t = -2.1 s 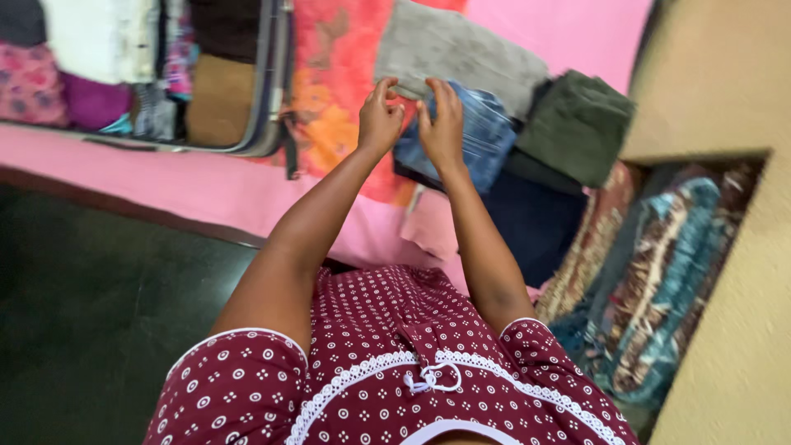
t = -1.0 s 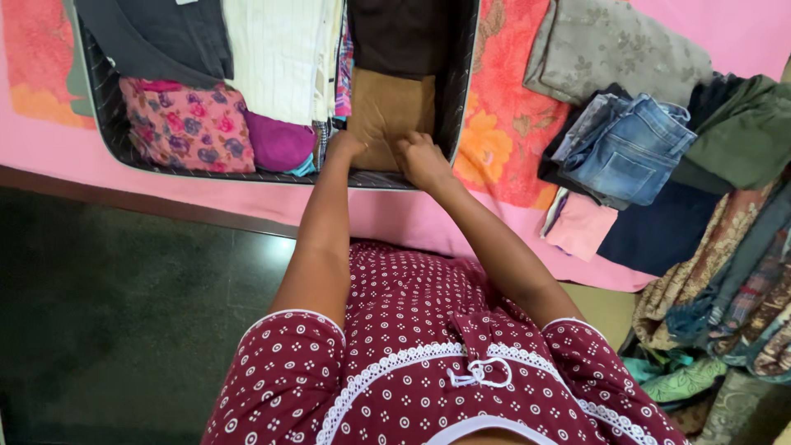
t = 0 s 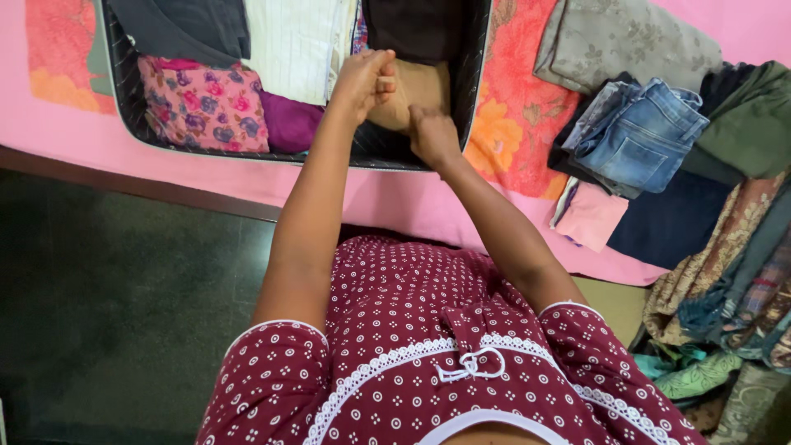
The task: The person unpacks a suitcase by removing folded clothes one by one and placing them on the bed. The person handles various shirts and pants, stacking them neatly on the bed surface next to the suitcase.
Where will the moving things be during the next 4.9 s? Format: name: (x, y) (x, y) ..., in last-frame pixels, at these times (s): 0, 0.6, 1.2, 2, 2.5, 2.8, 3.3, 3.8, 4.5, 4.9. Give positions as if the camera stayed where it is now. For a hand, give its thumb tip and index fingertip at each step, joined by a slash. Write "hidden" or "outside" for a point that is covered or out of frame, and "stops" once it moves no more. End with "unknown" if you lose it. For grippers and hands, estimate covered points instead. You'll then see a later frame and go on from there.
tan folded pants: (410, 94) (400, 96) (559, 118) (756, 177) (718, 169) (694, 174) (708, 190) stops
left hand: (386, 56)/(385, 67) (367, 90)/(377, 92) (473, 115)/(493, 78) (661, 169)/(644, 153) (624, 166)/(622, 165) (611, 170)/(593, 159) (586, 211)/(603, 179) (555, 150)/(562, 133) (435, 74)/(426, 59) (418, 50)/(401, 39)
right hand: (410, 128)/(412, 114) (402, 149)/(396, 124) (560, 132)/(575, 103) (708, 184)/(717, 178) (693, 172)/(710, 161) (665, 176)/(697, 170) (632, 187)/(655, 169) (575, 134)/(599, 107) (463, 97)/(468, 62) (451, 83)/(453, 57)

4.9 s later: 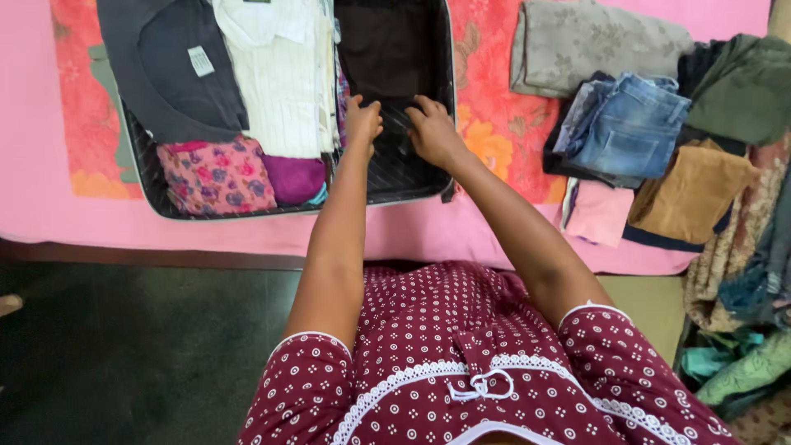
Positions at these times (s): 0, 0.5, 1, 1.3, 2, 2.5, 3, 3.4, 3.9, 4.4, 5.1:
dark brown folded pants: (386, 52) (386, 52) (385, 56) (395, 63) (403, 56) (399, 58) (405, 57) (395, 62) (401, 57) (392, 80) (553, 194)
left hand: (378, 105)/(361, 97) (373, 97)/(353, 99) (370, 54)/(366, 52) (381, 63)/(376, 56) (385, 43)/(387, 44) (388, 89)/(373, 88) (383, 41)/(385, 47) (390, 91)/(378, 97) (389, 65)/(385, 65) (388, 81)/(344, 66) (468, 161)/(476, 104)
right hand: (413, 132)/(408, 109) (400, 125)/(405, 110) (403, 114)/(402, 111) (406, 108)/(406, 106) (409, 129)/(410, 124) (410, 128)/(412, 122) (411, 129)/(414, 122) (409, 129)/(415, 119) (407, 127)/(415, 113) (413, 111)/(413, 62) (511, 169)/(511, 126)

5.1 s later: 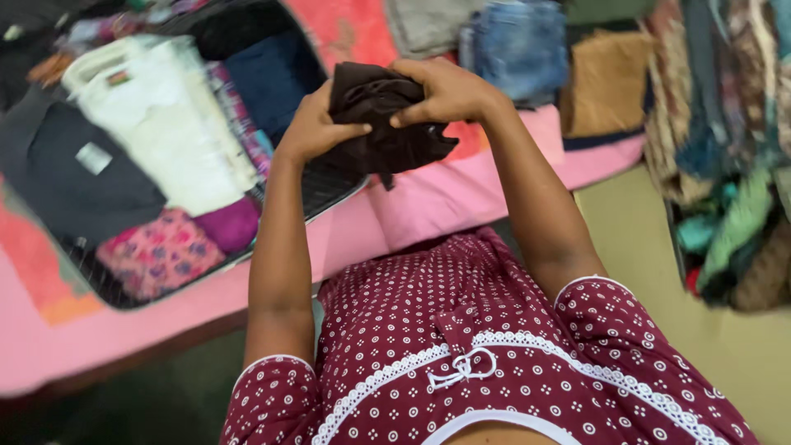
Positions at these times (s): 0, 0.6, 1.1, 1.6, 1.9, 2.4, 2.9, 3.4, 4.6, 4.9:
dark brown folded pants: (386, 121) (587, 93) (613, 70) (632, 52) stops
navy blue folded pants: (269, 80) (269, 80) (269, 80) (269, 80) (269, 80) (269, 80) (269, 80) (269, 80) (335, 58) (336, 56)
left hand: (366, 131)/(357, 77) (528, 93)/(510, 79) (553, 93)/(532, 86) (564, 97)/(574, 66) (552, 102)/(555, 76) (551, 101)/(553, 81) (491, 83)/(491, 54) (367, 116)/(355, 100) (327, 83)/(332, 87) (334, 82)/(330, 87)
right hand: (401, 125)/(391, 86) (571, 112)/(566, 96) (601, 93)/(610, 76) (569, 101)/(596, 67) (562, 105)/(584, 69) (569, 95)/(592, 61) (510, 66)/(512, 54) (378, 116)/(373, 105) (355, 94)/(350, 104) (369, 62)/(360, 76)

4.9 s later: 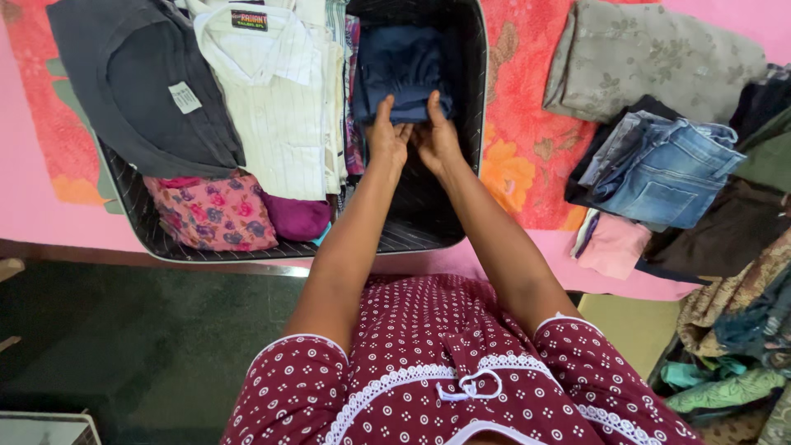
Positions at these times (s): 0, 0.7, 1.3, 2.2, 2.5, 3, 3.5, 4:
navy blue folded pants: (403, 74) (400, 137) (533, 190) (714, 223) (705, 202) (701, 219) stops
left hand: (389, 99)/(382, 98) (379, 171)/(330, 119) (479, 177)/(483, 144) (665, 197)/(657, 183) (650, 174)/(633, 159) (623, 211)/(648, 181) (608, 202)/(628, 182) (529, 187)/(547, 160)
right hand: (436, 97)/(419, 104) (427, 133)/(436, 116) (563, 196)/(580, 160) (701, 224)/(700, 219) (706, 197)/(722, 197) (637, 207)/(680, 189) (636, 201)/(680, 182) (554, 175)/(580, 153)

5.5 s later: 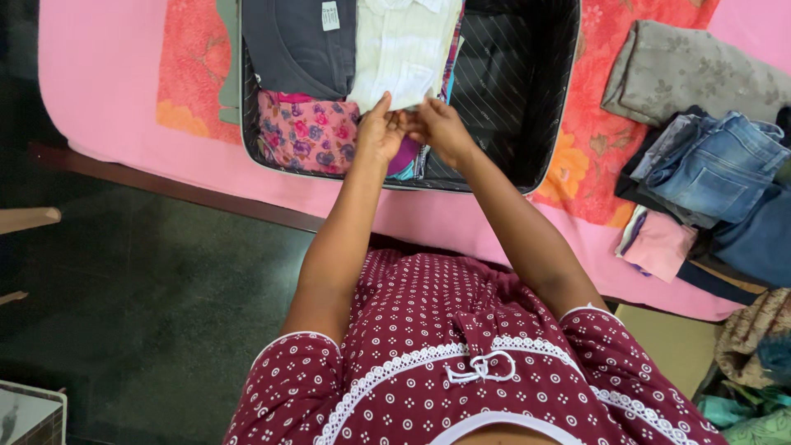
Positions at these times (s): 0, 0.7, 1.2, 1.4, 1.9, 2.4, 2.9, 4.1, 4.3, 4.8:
white folded shirt: (402, 52) (443, 52) (599, 106) (670, 98) outside outside (612, 24) stops
cream patterned folded shirt: hidden (392, 21) (392, 21) (392, 21) (392, 21) (392, 21) (392, 21) (414, 25) (419, 28) (440, 27)
left hand: (387, 94)/(390, 95) (354, 80)/(401, 66) (555, 90)/(553, 59) (625, 84)/(623, 58) outside (581, 44)/(580, 15) (596, 75)/(599, 57) (391, 80)/(396, 81) (394, 63)/(401, 68) (439, 79)/(432, 81)
right hand: (424, 101)/(414, 105) (460, 76)/(464, 51) (631, 112)/(631, 88) (710, 105)/(705, 89) (749, 2)/outside (635, 70)/(651, 51) (613, 66)/(627, 46) (428, 104)/(434, 90) (437, 89)/(439, 84) (465, 64)/(460, 60)

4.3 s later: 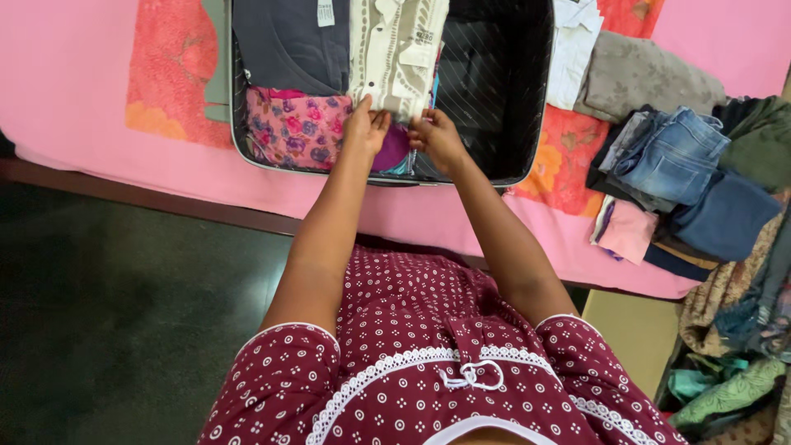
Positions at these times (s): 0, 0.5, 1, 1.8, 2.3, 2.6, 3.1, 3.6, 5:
cream patterned folded shirt: (395, 56) (419, 58) (434, 66) (441, 98) (568, 94) (644, 77) (638, 28) (622, 25) (621, 47)
left hand: (370, 90)/(377, 95) (419, 111)/(412, 111) (355, 96)/(401, 84) (430, 131)/(426, 100) (543, 118)/(542, 76) (609, 94)/(621, 54) (596, 44)/(594, 15) (585, 68)/(580, 9) (407, 122)/(397, 112)
right hand: (417, 119)/(418, 112) (445, 95)/(439, 90) (465, 106)/(468, 86) (482, 99)/(461, 102) (594, 100)/(603, 70) (667, 80)/(684, 50) (667, 29)/outside (629, 61)/(656, 33) (451, 108)/(466, 95)

